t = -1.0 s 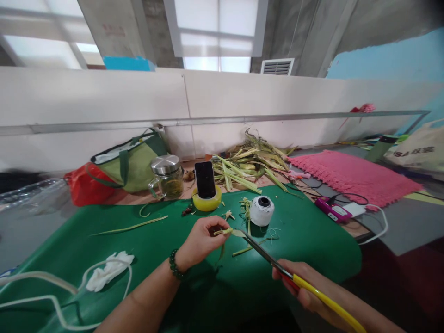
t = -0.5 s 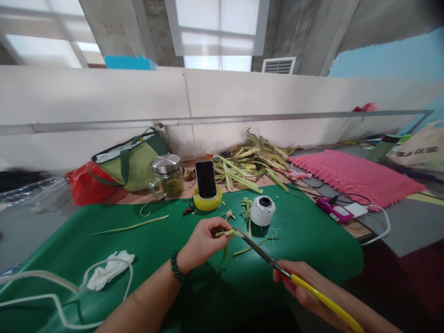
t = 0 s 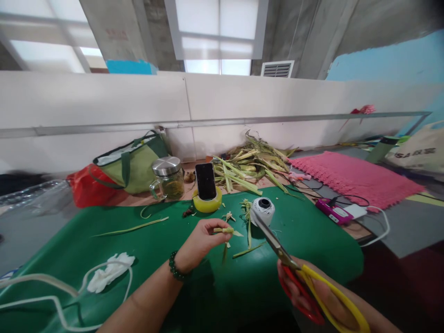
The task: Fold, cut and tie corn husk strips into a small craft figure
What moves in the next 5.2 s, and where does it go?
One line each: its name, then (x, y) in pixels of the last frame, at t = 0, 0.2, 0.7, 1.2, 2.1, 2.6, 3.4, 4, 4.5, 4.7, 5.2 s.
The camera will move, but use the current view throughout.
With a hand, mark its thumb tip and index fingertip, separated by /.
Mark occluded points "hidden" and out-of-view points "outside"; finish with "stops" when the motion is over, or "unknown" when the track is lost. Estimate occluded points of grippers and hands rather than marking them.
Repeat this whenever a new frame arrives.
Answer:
scissors with yellow and red handles: (296, 254) (298, 250) (262, 223) (253, 226) (255, 228) (253, 241) (251, 218) (249, 224) (253, 222) (254, 222) (250, 219)
left hand: (236, 236)/(232, 234) (237, 238)/(234, 227) (240, 239)/(232, 236) (237, 234)/(229, 232) (238, 234)/(234, 232) (235, 228)/(234, 230) (238, 234)/(232, 237) (237, 229)/(233, 232) (238, 234)/(234, 236) (237, 232)/(235, 234) (233, 229)/(231, 230)

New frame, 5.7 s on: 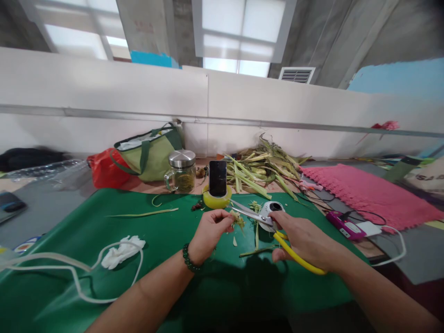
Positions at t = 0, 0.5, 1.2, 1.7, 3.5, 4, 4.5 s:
scissors with yellow and red handles: (275, 231) (275, 237) (273, 236) (271, 236) (320, 225) (310, 235) (285, 241)
right hand: (267, 256)/(270, 227) (268, 264)/(269, 233) (265, 264)/(266, 230) (263, 259)/(270, 235) (309, 225)/(312, 224) (290, 229)/(284, 231) (280, 242)/(273, 236)

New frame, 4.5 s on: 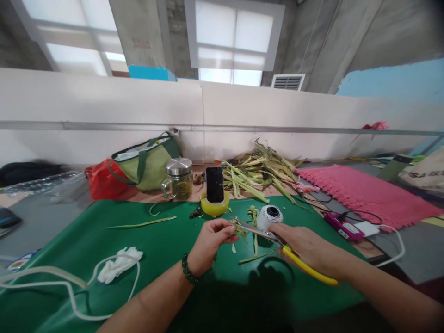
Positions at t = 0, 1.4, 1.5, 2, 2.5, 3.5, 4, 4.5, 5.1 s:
scissors with yellow and red handles: (282, 245) (314, 233) (315, 233) (319, 232) stops
green corn husk figure with trailing strips: (235, 228) (228, 217) (230, 218) (234, 228) (234, 229) (232, 230) (226, 222) stops
left hand: (240, 227)/(234, 230) (229, 214)/(223, 210) (230, 216)/(226, 211) (240, 226)/(240, 224) (242, 235)/(237, 237) (240, 224)/(236, 228) (232, 217)/(228, 220) (233, 215)/(230, 218) (236, 220)/(232, 219)
right hand: (277, 246)/(271, 241) (314, 232)/(315, 230) (305, 225)/(305, 225) (236, 216)/(236, 216) (234, 223)/(233, 211) (234, 213)/(233, 209) (229, 230)/(232, 243) (237, 233)/(237, 240) (254, 219)/(250, 220)

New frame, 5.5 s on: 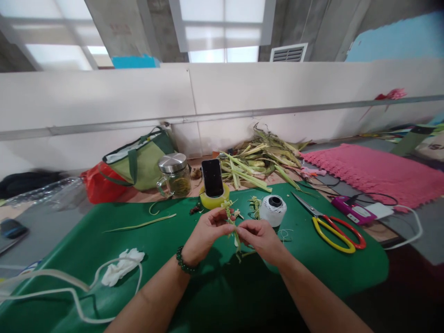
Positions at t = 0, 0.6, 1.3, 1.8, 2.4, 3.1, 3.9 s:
green corn husk figure with trailing strips: (232, 221) (235, 222) (236, 230) (235, 229) (235, 232) (235, 233) (235, 238)
left hand: (238, 226)/(234, 214) (241, 232)/(239, 222) (240, 224)/(235, 234) (242, 228)/(238, 233) (238, 225)/(235, 227) (237, 231)/(236, 233) (238, 234)/(235, 238)
right hand: (234, 229)/(240, 241) (234, 233)/(237, 232) (236, 234)/(236, 238) (233, 231)/(238, 237) (236, 231)/(237, 234) (232, 235)/(235, 238) (233, 237)/(235, 240)

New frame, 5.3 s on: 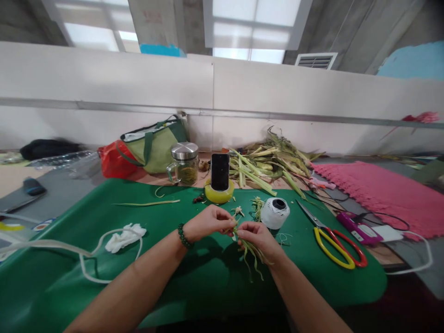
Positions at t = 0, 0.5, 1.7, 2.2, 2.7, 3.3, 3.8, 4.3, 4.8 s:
green corn husk figure with trailing strips: (239, 236) (239, 233) (237, 233) (235, 228) (235, 229) (234, 229) (231, 227) (225, 223) (225, 224)
white thread spool: (275, 213) (275, 213) (275, 213) (274, 212) (294, 206) (297, 203) stops
green husk piece with long stem: (258, 209) (258, 209) (258, 209) (258, 209) (258, 209) (263, 211) (263, 217) (263, 225) (263, 225)
left hand: (241, 225)/(237, 230) (240, 233)/(237, 233) (239, 232)/(234, 232) (238, 225)/(232, 225) (238, 227)/(233, 225) (240, 228)/(234, 227) (233, 223)/(228, 223) (228, 221)/(227, 221) (235, 220)/(228, 224)
right hand: (237, 232)/(238, 233) (236, 230)/(238, 232) (240, 229)/(241, 231) (271, 213)/(291, 189) (294, 204)/(299, 187) (266, 197)/(267, 202) (254, 198)/(250, 197) (240, 214)/(236, 210) (234, 217)/(230, 207)

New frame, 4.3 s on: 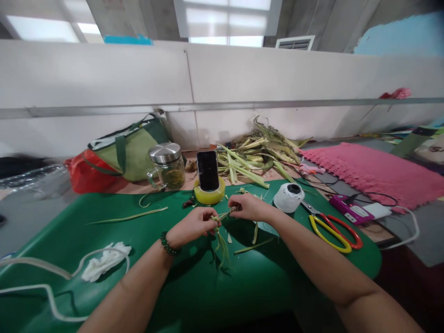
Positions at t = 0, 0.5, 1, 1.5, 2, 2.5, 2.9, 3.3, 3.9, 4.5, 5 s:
small pale knotted husk figure: (230, 211) (225, 212) (226, 212) (226, 212) (227, 211) (235, 203) (236, 204) (237, 204) (237, 205) (236, 206) (237, 210)
left hand: (220, 225)/(219, 225) (228, 223)/(221, 228) (230, 221)/(225, 225) (230, 222)/(224, 227) (227, 219)/(225, 222) (225, 227)/(228, 207) (228, 229)/(229, 212) (228, 224)/(228, 211) (228, 224)/(228, 211) (227, 222)/(228, 209) (226, 220)/(226, 207)
right hand: (233, 213)/(229, 209) (226, 219)/(221, 209) (226, 212)/(227, 210) (227, 212)/(228, 212) (228, 209)/(231, 210) (236, 200)/(238, 202) (236, 200)/(238, 203) (235, 202)/(238, 204) (236, 200)/(237, 204) (236, 200)/(237, 205) (238, 195)/(237, 199)

